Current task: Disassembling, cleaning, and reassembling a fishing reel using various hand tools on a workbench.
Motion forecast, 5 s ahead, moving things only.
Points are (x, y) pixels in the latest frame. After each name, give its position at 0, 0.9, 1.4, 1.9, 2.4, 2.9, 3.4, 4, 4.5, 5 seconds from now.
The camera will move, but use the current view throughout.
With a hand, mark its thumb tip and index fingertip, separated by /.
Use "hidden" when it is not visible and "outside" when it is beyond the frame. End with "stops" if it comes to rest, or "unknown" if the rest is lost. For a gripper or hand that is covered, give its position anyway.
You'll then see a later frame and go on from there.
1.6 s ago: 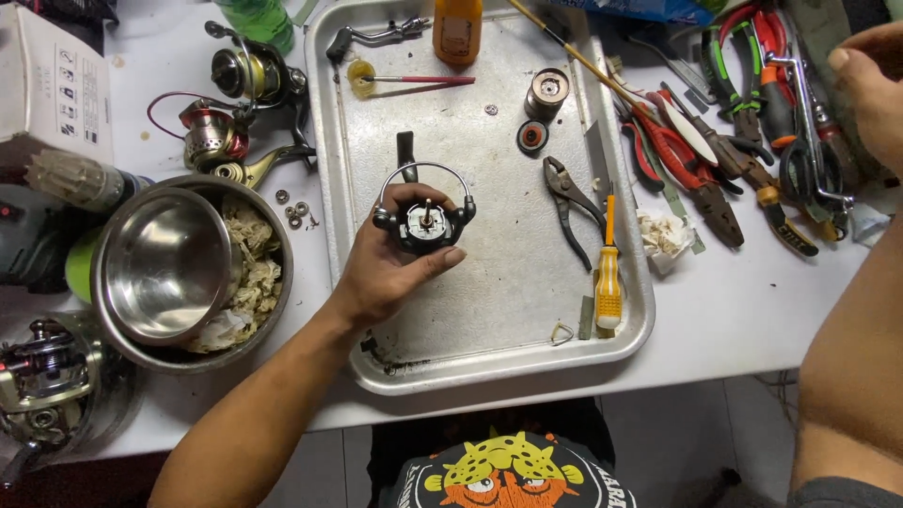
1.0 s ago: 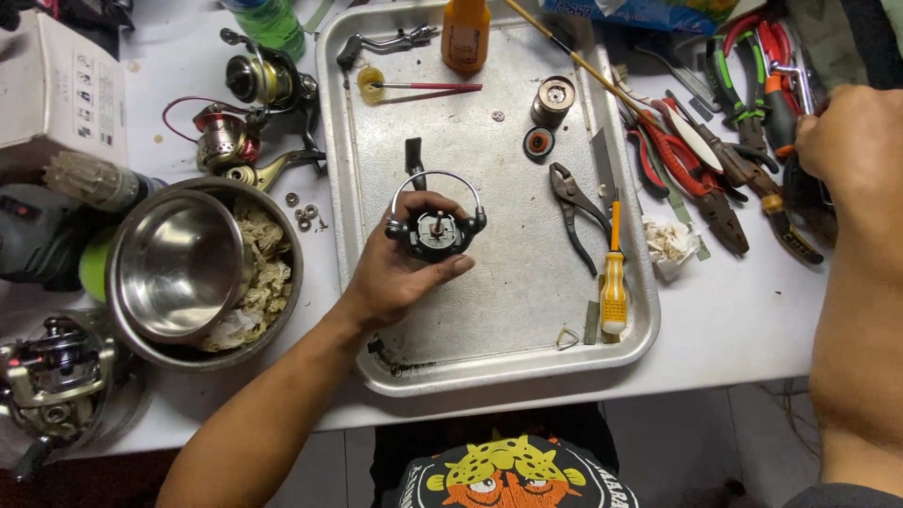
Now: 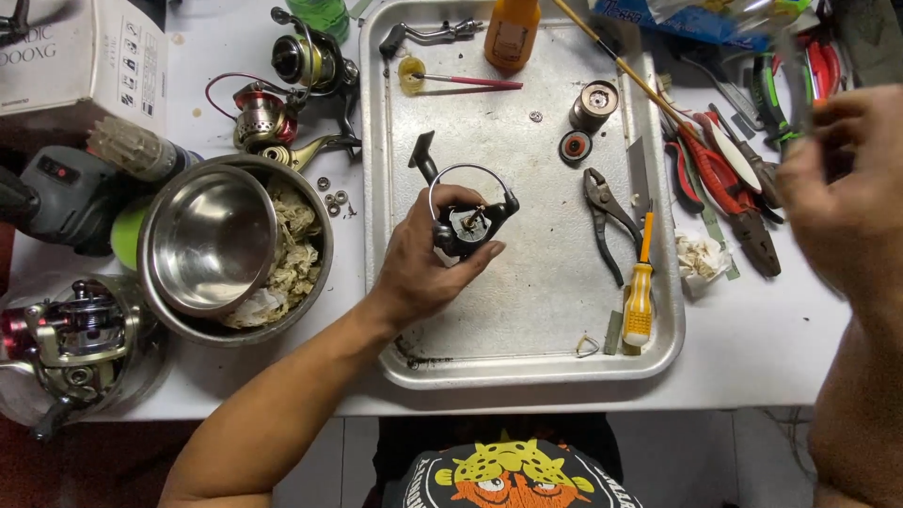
black reel body with shaft: (457, 226) (426, 222) (432, 223) (446, 223) (450, 231) (455, 234) (446, 239) (430, 233) (439, 236) (432, 233)
black rotor with wire bail: (470, 226) (453, 225) (459, 227) (469, 225) (478, 238) (481, 244) (471, 248) (455, 239) (462, 243) (463, 236)
chrome offset ring wrench: (799, 113) (571, 225) (579, 248) (688, 189) (651, 233) (627, 222) (599, 227) (578, 233) (578, 247) (569, 264)
left hand: (500, 249)/(476, 200) (466, 218)/(460, 185) (468, 235)/(468, 186) (486, 235)/(479, 187) (495, 240)/(493, 196) (489, 236)/(499, 208) (509, 269)/(489, 215) (482, 249)/(479, 218) (495, 256)/(474, 224) (491, 243)/(470, 219)
right hand: (805, 141)/(815, 124) (566, 224)/(543, 205) (558, 251)/(543, 234) (710, 162)/(685, 178) (671, 220)/(651, 225) (639, 203)/(609, 210) (607, 213)/(576, 231) (561, 279)/(566, 245) (519, 253)/(524, 254) (511, 251)/(518, 260)

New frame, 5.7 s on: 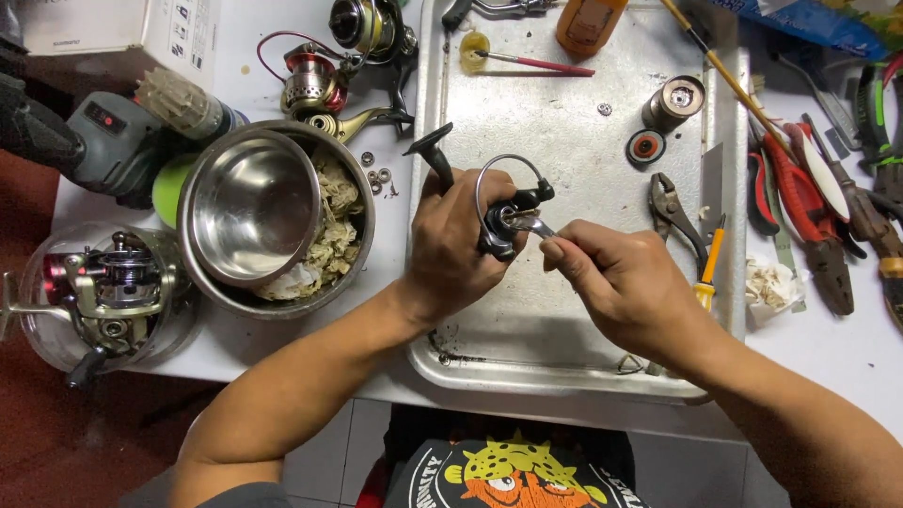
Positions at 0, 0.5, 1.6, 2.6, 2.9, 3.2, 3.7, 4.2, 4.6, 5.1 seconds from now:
black reel body with shaft: (468, 216) (466, 201) (504, 237) (514, 258) (513, 257) (512, 256) (512, 256) (510, 248) stops
black rotor with wire bail: (505, 222) (512, 209) (532, 245) (540, 264) (539, 262) (538, 261) (538, 261) (536, 252) stops
chrome offset ring wrench: (607, 279) (586, 302) (851, 193) stops
left hand: (523, 218)/(510, 202) (516, 203)/(519, 172) (548, 273)/(545, 223) (553, 291)/(557, 223) (550, 290)/(554, 219) (550, 287)/(553, 219) (550, 288)/(551, 219) (547, 281)/(545, 210) stops
right hand: (550, 241)/(552, 271) (570, 242)/(548, 288) (825, 143)/(860, 154) (551, 266)/(563, 257) (545, 288)/(562, 256) (544, 290)/(557, 253) (550, 279)/(554, 247) (556, 279)/(569, 239) stops

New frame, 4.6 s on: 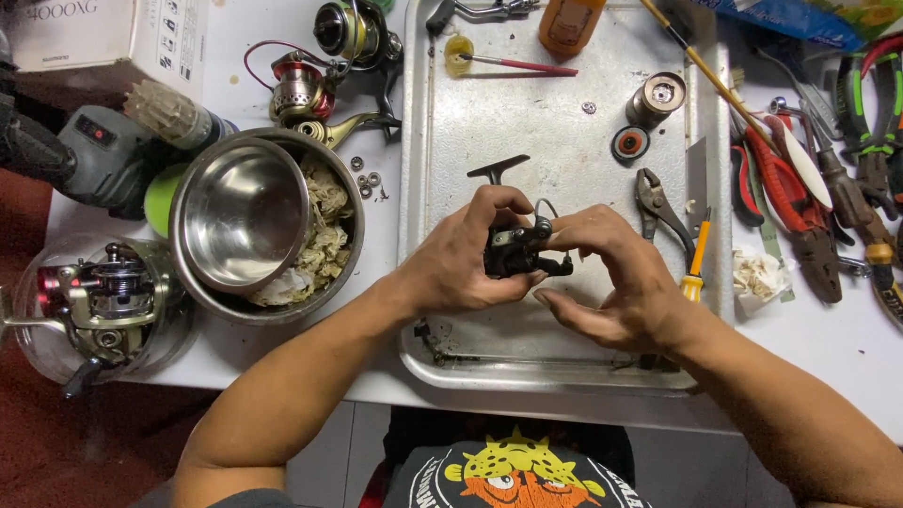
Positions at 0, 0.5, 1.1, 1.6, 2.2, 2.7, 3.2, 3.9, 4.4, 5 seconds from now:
black reel body with shaft: (497, 247) (497, 247) (498, 248) (498, 251) (495, 246) (494, 246) (495, 247) (501, 252) (463, 209) (455, 212)
black rotor with wire bail: (522, 250) (522, 250) (524, 251) (524, 254) (520, 248) (519, 247) (520, 248) (527, 255) (486, 204) (477, 206)
small metal rotor nut: hidden hidden hidden hidden hidden hidden hidden (564, 249) (601, 192) (536, 115)
left hand: (535, 281)/(531, 211) (538, 278)/(529, 210) (535, 274)/(529, 208) (535, 280)/(529, 215) (536, 275)/(529, 208) (537, 276)/(527, 206) (535, 278)/(530, 210) (540, 279)/(537, 212) (510, 218)/(474, 158) (503, 231)/(474, 167)
right hand: (540, 282)/(551, 237) (544, 280)/(550, 235) (544, 276)/(549, 232) (547, 279)/(553, 233) (544, 278)/(547, 237) (552, 284)/(550, 237) (553, 275)/(554, 230) (559, 252)/(573, 222) (599, 192)/(608, 167) (563, 143)/(534, 100)

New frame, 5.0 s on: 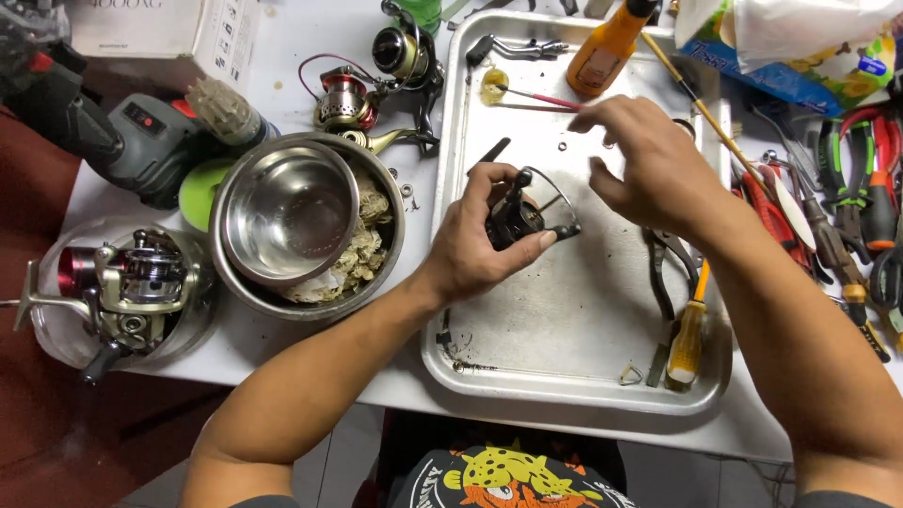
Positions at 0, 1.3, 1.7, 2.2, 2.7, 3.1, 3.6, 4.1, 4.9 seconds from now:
black reel body with shaft: (501, 223) (547, 290) (551, 286) (554, 281) (550, 281) (546, 276) (549, 277) (550, 261) (519, 222)
black rotor with wire bail: (522, 219) (570, 295) (575, 289) (574, 285) (571, 284) (627, 259) (673, 223) (672, 230) (607, 259)
left hand: (548, 243)/(520, 183) (560, 335)/(596, 236) (574, 325)/(599, 223) (572, 319)/(604, 208) (565, 319)/(599, 203) (547, 309)/(585, 191) (576, 316)/(576, 198) (563, 291)/(575, 219) (553, 239)/(532, 181)
right hand: (595, 170)/(573, 130) (601, 348)/(587, 244) (601, 343)/(596, 235) (596, 334)/(593, 233) (593, 332)/(590, 229) (639, 310)/(645, 204) (719, 252)/(669, 163) (725, 232)/(625, 189) (655, 246)/(573, 227)

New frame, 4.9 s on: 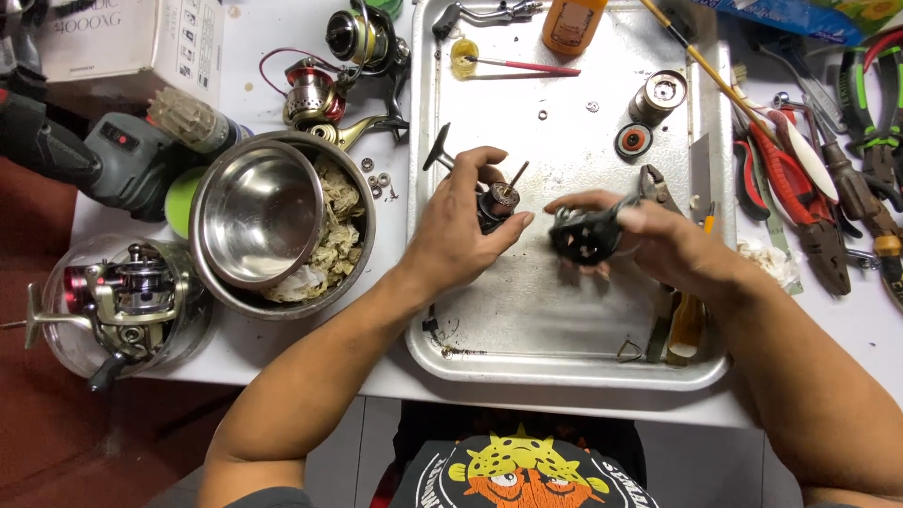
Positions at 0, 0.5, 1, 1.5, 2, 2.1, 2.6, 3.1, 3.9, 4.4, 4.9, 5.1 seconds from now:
black reel body with shaft: (487, 205) (486, 180) (488, 162) stops
black rotor with wire bail: (584, 236) (564, 237) (580, 216) (608, 206) (578, 250) (574, 247) (552, 227) (532, 223) (550, 287) (549, 287) (540, 284) (562, 224)
left hand: (529, 219)/(502, 159) (504, 202)/(519, 155) (505, 183)/(511, 142) (550, 220)/(544, 160) (590, 297)/(600, 209) (593, 297)/(597, 204) (581, 281)/(559, 185) (562, 224)/(555, 200) (566, 226)/(571, 285) (563, 225)/(573, 284) (555, 237)/(551, 266) (551, 268)/(573, 196)
right hand: (628, 219)/(551, 204) (585, 239)/(555, 192) (597, 221)/(573, 176) (659, 172)/(569, 185) (602, 200)/(573, 255) (604, 196)/(585, 263) (591, 213)/(579, 250) (598, 253)/(625, 202) (585, 257)/(583, 231) (584, 255)/(581, 248) (576, 267)/(565, 247) (594, 241)/(603, 214)

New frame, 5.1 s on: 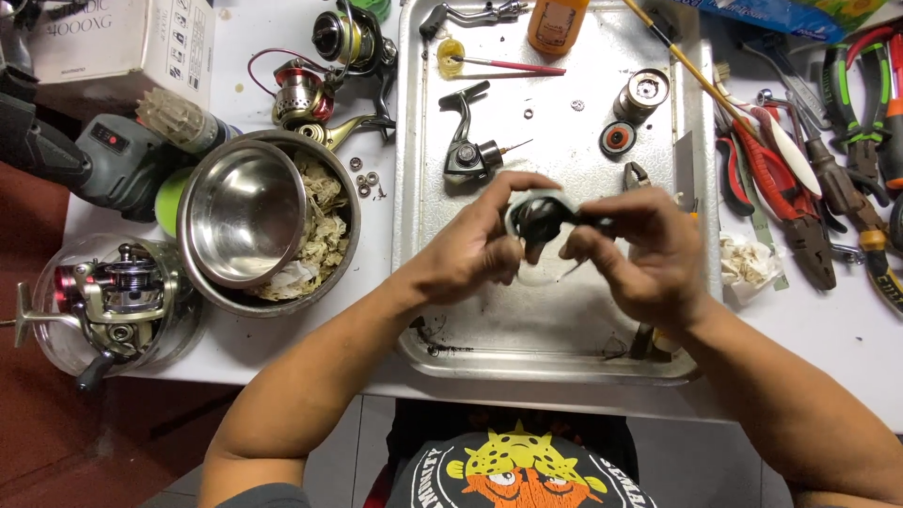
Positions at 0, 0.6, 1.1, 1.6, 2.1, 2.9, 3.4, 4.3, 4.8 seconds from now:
black reel body with shaft: (470, 155) (470, 155) (470, 155) (470, 155) (470, 155) (438, 310) (447, 307) stops
black rotor with wire bail: (540, 219) (540, 200) (545, 205) (440, 140) (381, 121) (464, 151) (504, 177) (491, 157) (494, 158)
left hand: (527, 260)/(553, 191) (541, 222)/(551, 171) (541, 235)/(550, 173) (451, 153)/(442, 116) (396, 136)/(382, 109) (476, 174)/(462, 128) (511, 209)/(507, 151) (497, 177)/(498, 136) (501, 180)/(499, 138)
right hand: (573, 235)/(581, 208) (609, 211)/(587, 182) (591, 229)/(592, 194) (620, 166)/(615, 160) (515, 201)/(500, 148) (452, 346)/(436, 295) (683, 288)/(659, 266) (839, 83)/(841, 93) (883, 106)/(898, 99)

